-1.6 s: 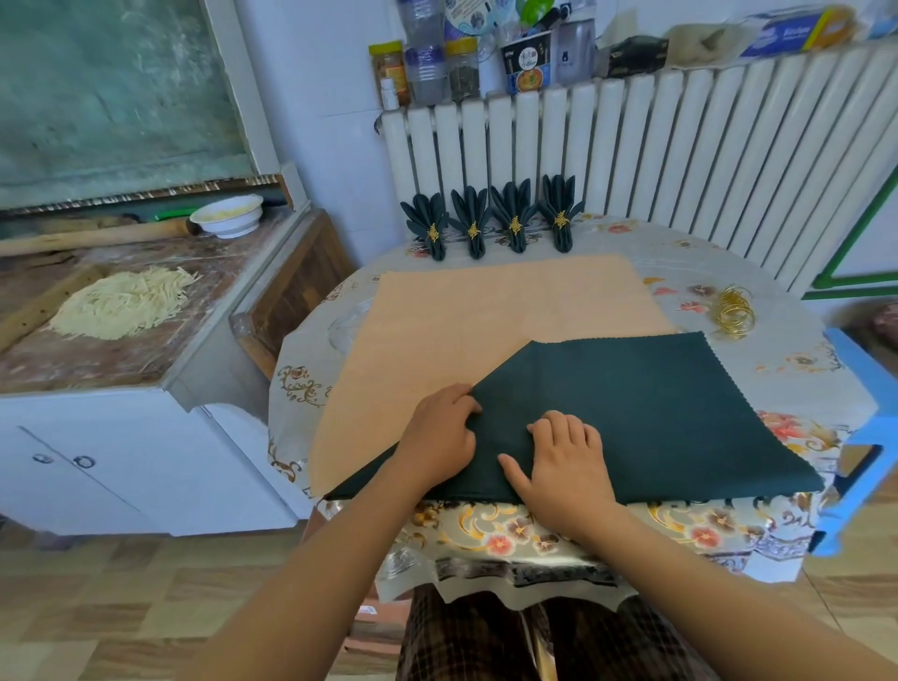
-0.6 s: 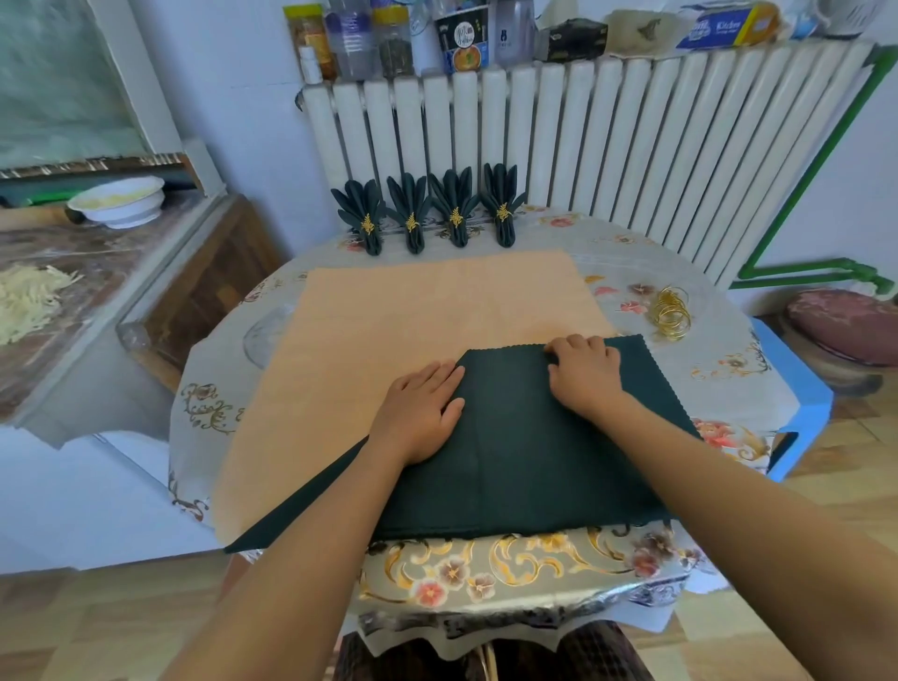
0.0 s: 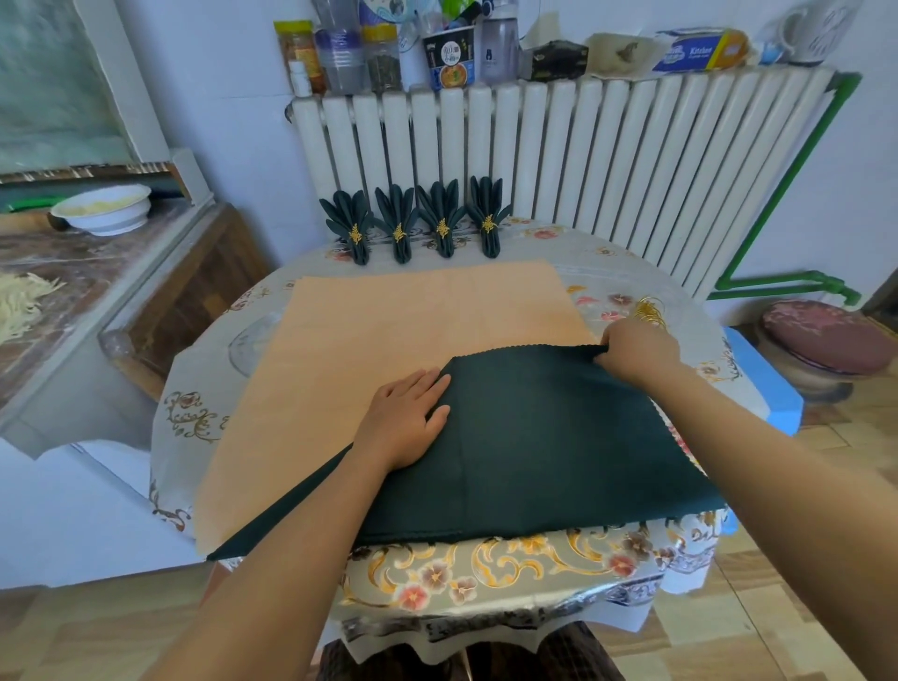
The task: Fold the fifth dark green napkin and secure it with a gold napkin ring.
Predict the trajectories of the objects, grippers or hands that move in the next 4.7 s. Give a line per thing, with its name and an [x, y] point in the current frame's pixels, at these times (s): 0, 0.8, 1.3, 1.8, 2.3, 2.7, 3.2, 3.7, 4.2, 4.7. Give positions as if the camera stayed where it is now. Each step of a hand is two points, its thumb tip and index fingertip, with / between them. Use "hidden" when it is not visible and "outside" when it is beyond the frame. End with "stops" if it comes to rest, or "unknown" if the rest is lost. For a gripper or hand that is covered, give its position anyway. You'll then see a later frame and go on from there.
dark green cloth napkin: [512, 447] [477, 463] [476, 464] [472, 467] [473, 466] [464, 462] [473, 465] [479, 450] [504, 449] [507, 450]
left hand: [443, 400]/[447, 368] [462, 401]/[453, 381] [462, 401]/[453, 383] [480, 422]/[472, 381] [480, 424]/[472, 386] [429, 499]/[437, 484] [279, 482]/[345, 481] [382, 347]/[378, 346] [444, 362]/[444, 367] [448, 363]/[442, 363]
right hand: [603, 351]/[611, 354] [493, 501]/[501, 485] [508, 509]/[518, 520] [478, 515]/[491, 527] [453, 539]/[451, 520] [453, 521]/[456, 528] [437, 536]/[450, 528] [447, 520]/[464, 536] [454, 514]/[476, 530] [452, 518]/[458, 506]

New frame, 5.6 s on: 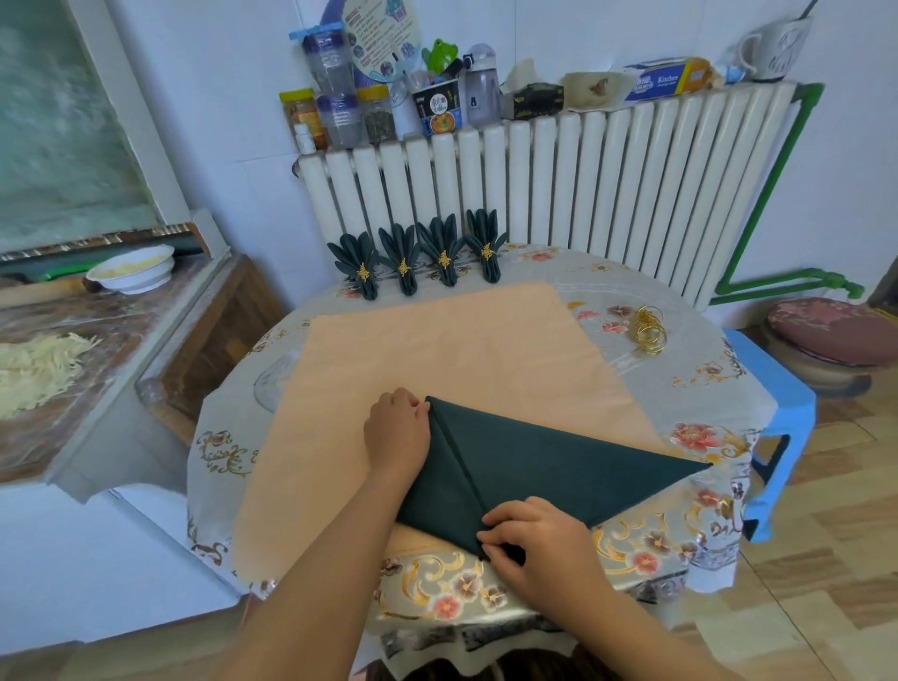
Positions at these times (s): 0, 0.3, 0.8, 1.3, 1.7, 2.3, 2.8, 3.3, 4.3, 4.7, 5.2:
dark green cloth napkin: [498, 470] [504, 468] [500, 482] [510, 480] [512, 484] [483, 472] [475, 479] [474, 482] [469, 478] [471, 486] [474, 469]
left hand: [420, 397]/[414, 405] [463, 437]/[459, 405] [476, 458]/[468, 420] [479, 462]/[470, 419] [480, 460]/[472, 420] [461, 440]/[456, 414] [464, 442]/[451, 409] [469, 445]/[457, 420] [474, 451]/[461, 418] stops
right hand: [480, 556]/[478, 557] [481, 552]/[480, 554] [540, 457]/[521, 442] [610, 460]/[645, 455] [609, 413]/[601, 432] [484, 399]/[498, 417] [455, 406]/[462, 403] [452, 403]/[450, 398] [448, 392]/[446, 394] [486, 448]/[480, 408] [476, 556]/[476, 547]

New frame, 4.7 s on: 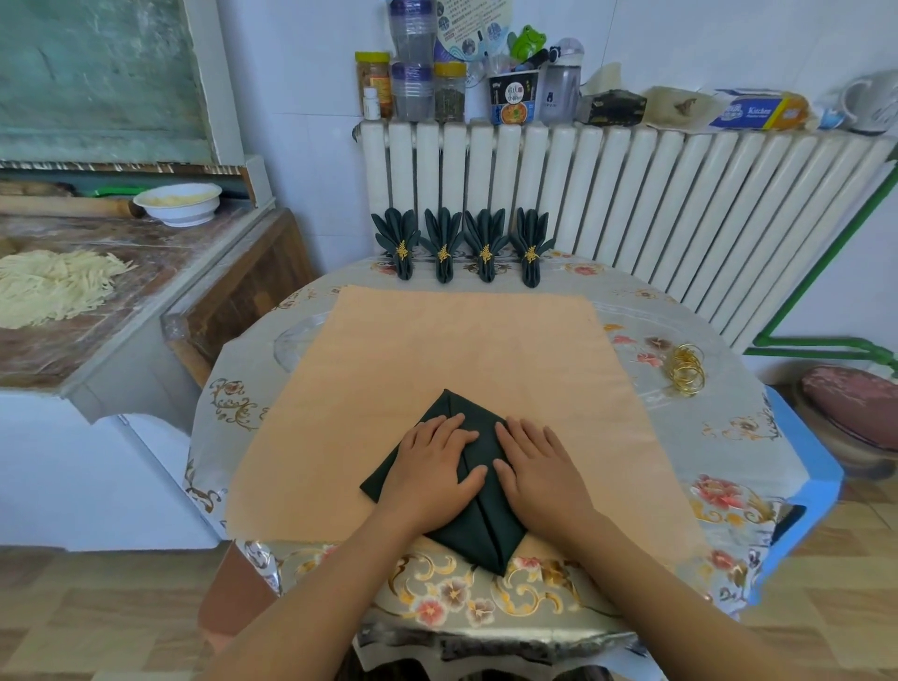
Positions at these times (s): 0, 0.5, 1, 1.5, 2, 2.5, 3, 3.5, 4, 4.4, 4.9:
dark green cloth napkin: [474, 491] [482, 476] [488, 477] [486, 482] [484, 480] [486, 482] [481, 470] [483, 466] [482, 460] stops
left hand: [483, 458]/[475, 422] [481, 459]/[474, 423] [475, 451]/[468, 425] [461, 468]/[455, 443] [513, 495]/[523, 450] [466, 467]/[471, 429] [489, 547]/[505, 512] [470, 524]/[484, 504] [466, 462]/[448, 477] [460, 454]/[446, 462] [519, 493]/[532, 455]
right hand: [499, 457]/[498, 414] [470, 567]/[471, 556] [524, 552]/[519, 563] [552, 510]/[534, 475] [551, 542]/[532, 476] [540, 523]/[526, 487] [532, 534]/[533, 512] [536, 514]/[543, 517] [547, 499]/[554, 503] [543, 493]/[545, 499] [541, 495]/[539, 498]

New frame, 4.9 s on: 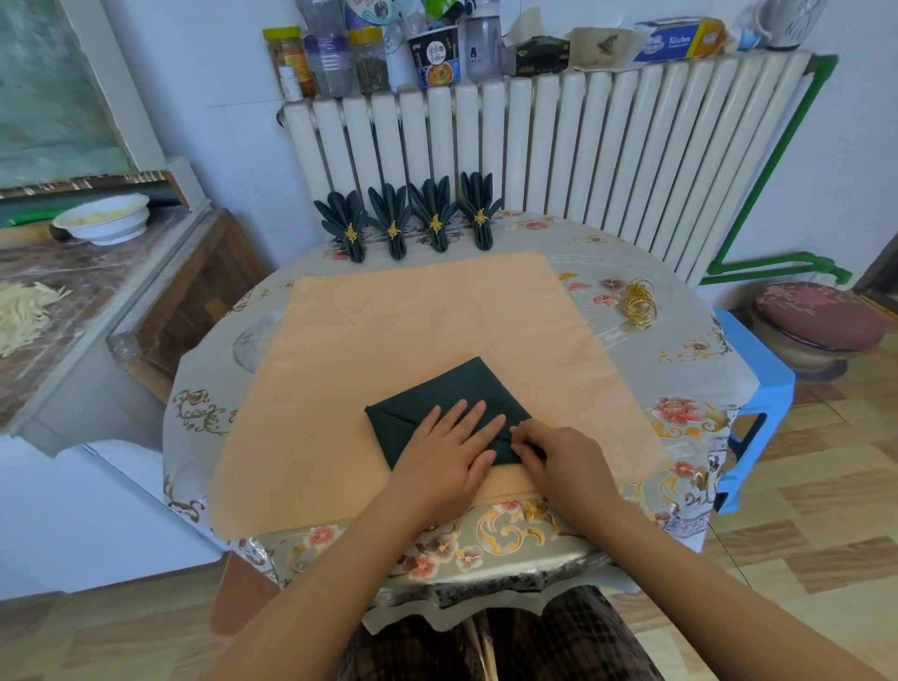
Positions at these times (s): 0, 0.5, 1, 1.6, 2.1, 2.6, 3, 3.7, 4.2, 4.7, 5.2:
dark green cloth napkin: [452, 416] [453, 417] [462, 422] [462, 431] [465, 431] [457, 432] [453, 432] [451, 435] [451, 442] stops
left hand: [494, 445]/[503, 407] [492, 442]/[503, 406] [439, 432]/[448, 395] [506, 393]/[525, 388] [509, 398]/[501, 389] [469, 421]/[470, 424] [475, 415]/[464, 427] [461, 431]/[457, 434] [463, 436]/[463, 427] [461, 437]/[472, 408] [466, 443]/[460, 429]
right hand: [515, 442]/[514, 446] [528, 439]/[529, 443] [530, 434]/[520, 433] [530, 433]/[518, 433] [532, 431]/[517, 430] [529, 436]/[528, 423] [535, 453]/[532, 452] [534, 460]/[524, 450] [501, 438]/[507, 428] [501, 436]/[512, 425] [507, 434]/[507, 429]

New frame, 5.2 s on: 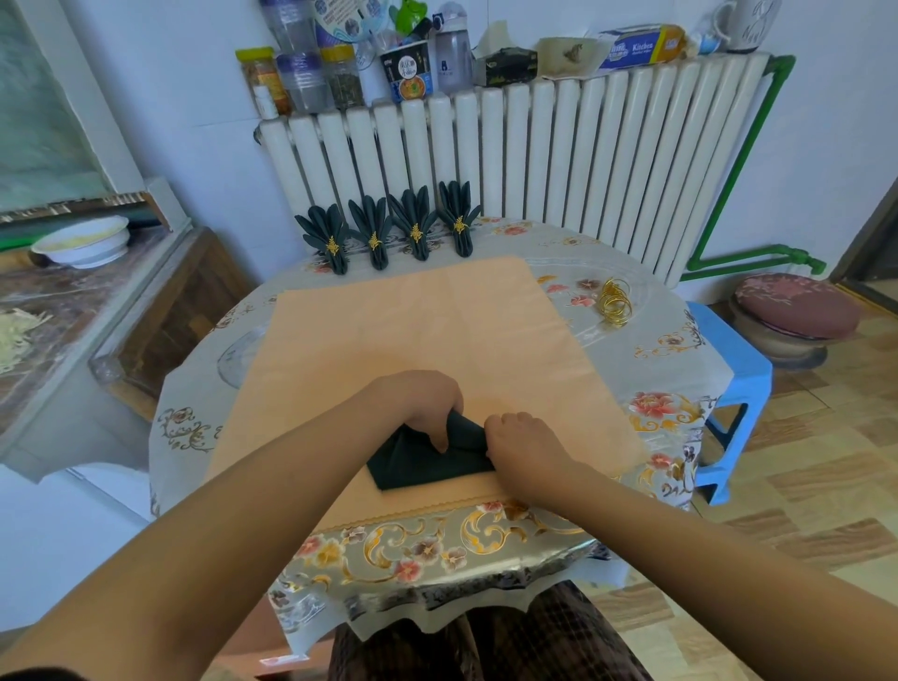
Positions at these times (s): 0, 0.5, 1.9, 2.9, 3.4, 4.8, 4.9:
dark green cloth napkin: [432, 449] [420, 388] [414, 450] [419, 452] [426, 435] [508, 321] [512, 316]
left hand: [447, 446]/[441, 433] [440, 384]/[446, 379] [397, 444]/[357, 428] [433, 463]/[446, 420] [434, 427]/[442, 419] [509, 311]/[498, 316] [511, 306]/[502, 312]
right hand: [487, 435]/[488, 430] [504, 408]/[496, 411] [479, 436]/[465, 428] [473, 455]/[481, 454] [476, 448]/[476, 442] [598, 327]/[613, 314] [609, 321]/[634, 307]

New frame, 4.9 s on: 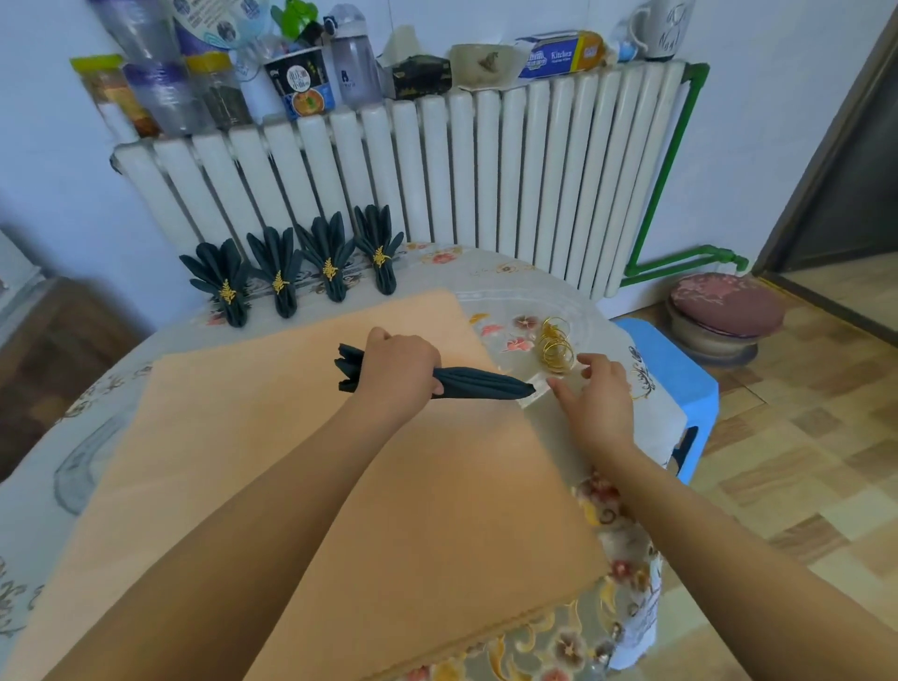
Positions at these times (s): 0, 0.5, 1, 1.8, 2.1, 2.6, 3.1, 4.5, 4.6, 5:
dark green cloth napkin: [441, 379] [446, 369] [428, 391] [373, 476] [355, 486] [413, 499] [415, 512] [407, 506] [407, 504] [411, 496]
gold leaf napkin ring: hidden [557, 351] [562, 386] [430, 474] [409, 488] [431, 525] [424, 527] [412, 522] [413, 519] [414, 511]
left hand: [439, 369]/[429, 374] [450, 360]/[438, 366] [433, 386]/[427, 385] [399, 478]/[406, 421] [380, 497]/[396, 420] [359, 478]/[361, 463] [388, 469]/[382, 489] [359, 463]/[359, 503] [368, 453]/[359, 483] [390, 466]/[344, 475]
right hand: [552, 375]/[579, 355] [550, 355]/[573, 344] [538, 404]/[547, 371] [420, 507]/[416, 444] [395, 523]/[388, 462] [405, 533]/[437, 514] [404, 467]/[421, 482] [394, 407]/[422, 406] [385, 398]/[412, 405] [448, 401]/[439, 423]

